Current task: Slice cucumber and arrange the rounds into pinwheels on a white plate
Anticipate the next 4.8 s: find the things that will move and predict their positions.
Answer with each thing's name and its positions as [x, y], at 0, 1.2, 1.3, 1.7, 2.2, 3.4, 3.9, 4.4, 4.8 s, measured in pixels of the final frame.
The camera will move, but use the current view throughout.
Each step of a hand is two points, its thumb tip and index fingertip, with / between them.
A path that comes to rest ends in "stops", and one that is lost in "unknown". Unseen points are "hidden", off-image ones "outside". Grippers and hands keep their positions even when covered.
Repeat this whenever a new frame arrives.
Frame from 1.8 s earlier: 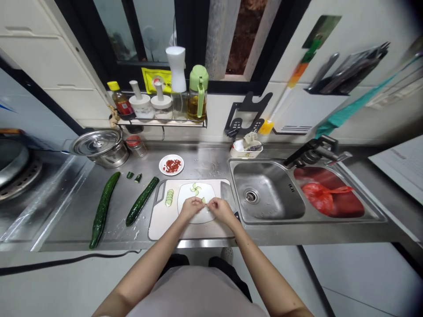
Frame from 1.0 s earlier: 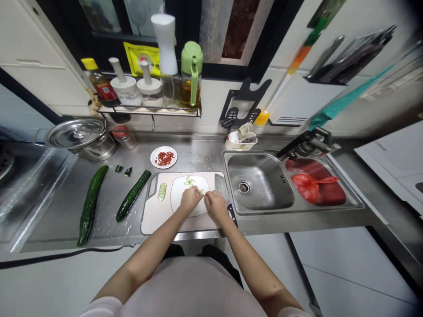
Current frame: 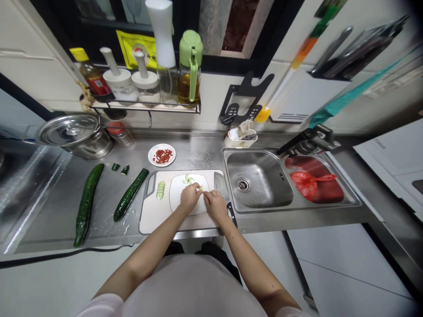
thin slit cucumber round: [160, 195] [160, 195] [160, 195] [160, 195] [160, 195] [161, 194] [183, 200] [183, 198] [182, 197]
left hand: [202, 190]/[200, 189] [202, 190]/[200, 188] [202, 190]/[200, 188] [200, 195]/[198, 193] [164, 203]/[163, 203] [162, 195]/[160, 195] [183, 202]/[179, 199] [180, 194]/[183, 202] [181, 194]/[180, 195]
right hand: [205, 196]/[204, 194] [211, 193]/[209, 189] [211, 193]/[209, 190] [213, 194]/[210, 191] [214, 196]/[210, 193] [208, 203]/[205, 199] [188, 198]/[186, 196] [188, 199]/[185, 200] [185, 197]/[184, 199]

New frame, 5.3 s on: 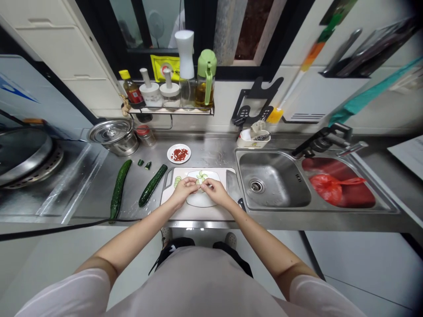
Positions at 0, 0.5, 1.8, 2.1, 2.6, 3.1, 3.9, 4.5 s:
thin slit cucumber round: [200, 185] [201, 181] [214, 184] stops
left hand: [202, 186]/[196, 182] [203, 183]/[201, 177] [212, 184]/[209, 183] [212, 187]/[212, 187] [212, 187]/[213, 188] [212, 188]/[213, 186] stops
right hand: [201, 185]/[202, 189] [201, 182]/[204, 186] [219, 182]/[217, 183] [221, 183]/[217, 184] [220, 183]/[218, 185] [220, 184]/[218, 183] stops

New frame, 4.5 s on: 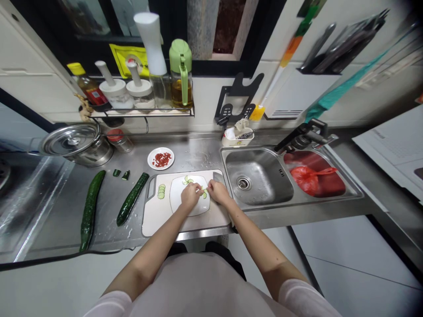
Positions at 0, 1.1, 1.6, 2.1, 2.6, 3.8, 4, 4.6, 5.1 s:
thin slit cucumber round: [161, 195] [161, 195] [161, 195] [161, 195] [161, 195] [161, 195] [159, 196] [177, 193] [177, 196]
left hand: [202, 190]/[201, 189] [202, 190]/[200, 189] [202, 190]/[200, 190] [201, 190]/[200, 189] [185, 195]/[185, 196] [162, 196]/[159, 193] [160, 197]/[158, 193] [176, 193]/[174, 187] [174, 189]/[179, 196]
right hand: [208, 188]/[208, 188] [207, 191]/[209, 190] [206, 193]/[210, 191] [208, 189]/[211, 191] [215, 190]/[216, 193] [211, 203]/[211, 204] [210, 204]/[210, 205] [182, 191]/[181, 188] [182, 195]/[179, 195]

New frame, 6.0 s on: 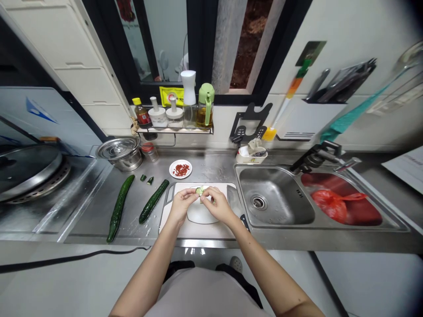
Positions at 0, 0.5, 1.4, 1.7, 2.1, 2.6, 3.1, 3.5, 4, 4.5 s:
thin slit cucumber round: [200, 191] [201, 192] [204, 202] [203, 209] [203, 212] stops
left hand: [200, 194]/[198, 191] [201, 193]/[198, 191] [204, 201]/[200, 197] [205, 212]/[201, 207] [201, 215]/[203, 209] stops
right hand: [201, 197]/[203, 201] [203, 195]/[203, 199] [205, 203]/[206, 207] [206, 214]/[207, 217] [207, 215]/[207, 219] [207, 216]/[205, 216] stops

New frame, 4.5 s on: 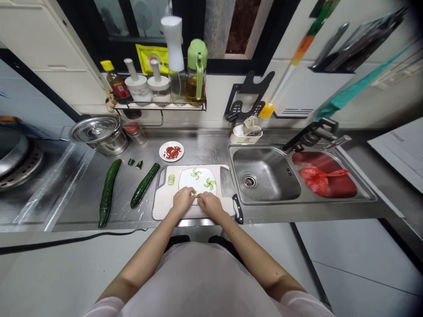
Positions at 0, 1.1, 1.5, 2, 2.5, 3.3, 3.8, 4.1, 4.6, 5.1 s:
thin slit cucumber round: [171, 182] [171, 182] [170, 181] [181, 175] [193, 176] [193, 172] [193, 172] [193, 171] [195, 180] [196, 195]
left hand: [194, 195]/[195, 194] [169, 184]/[167, 183] [171, 182]/[169, 182] [180, 174]/[178, 174] [189, 172]/[187, 173] [194, 173]/[189, 166] [194, 174]/[192, 167] [194, 174]/[192, 167] [194, 181]/[191, 179] [192, 196]/[194, 195]
right hand: [199, 199]/[198, 198] [211, 189]/[208, 186] [212, 190]/[208, 188] [204, 180]/[201, 178] [196, 173]/[195, 176] [198, 175]/[198, 178] [195, 176]/[196, 178] [196, 176]/[196, 179] [196, 182]/[199, 183] [200, 193]/[198, 193]

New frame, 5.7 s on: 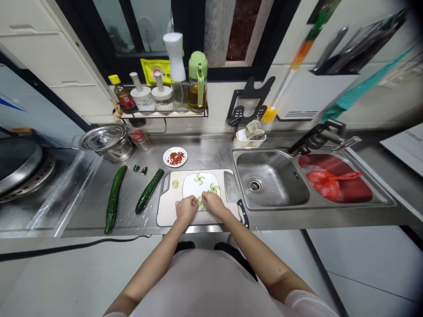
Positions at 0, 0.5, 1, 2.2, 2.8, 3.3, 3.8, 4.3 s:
left hand: [195, 203]/[198, 203] [195, 202]/[197, 202] [200, 200]/[198, 201] [199, 199]/[198, 201] [175, 190]/[174, 190] [175, 184]/[172, 184] [175, 185]/[173, 184] [179, 180]/[179, 179]
right hand: [204, 199]/[203, 200] [206, 198]/[205, 198] [208, 200]/[209, 200] [222, 192]/[222, 195] [225, 190]/[224, 193] [224, 191]/[224, 193] [223, 192]/[223, 194] [219, 187]/[218, 190]

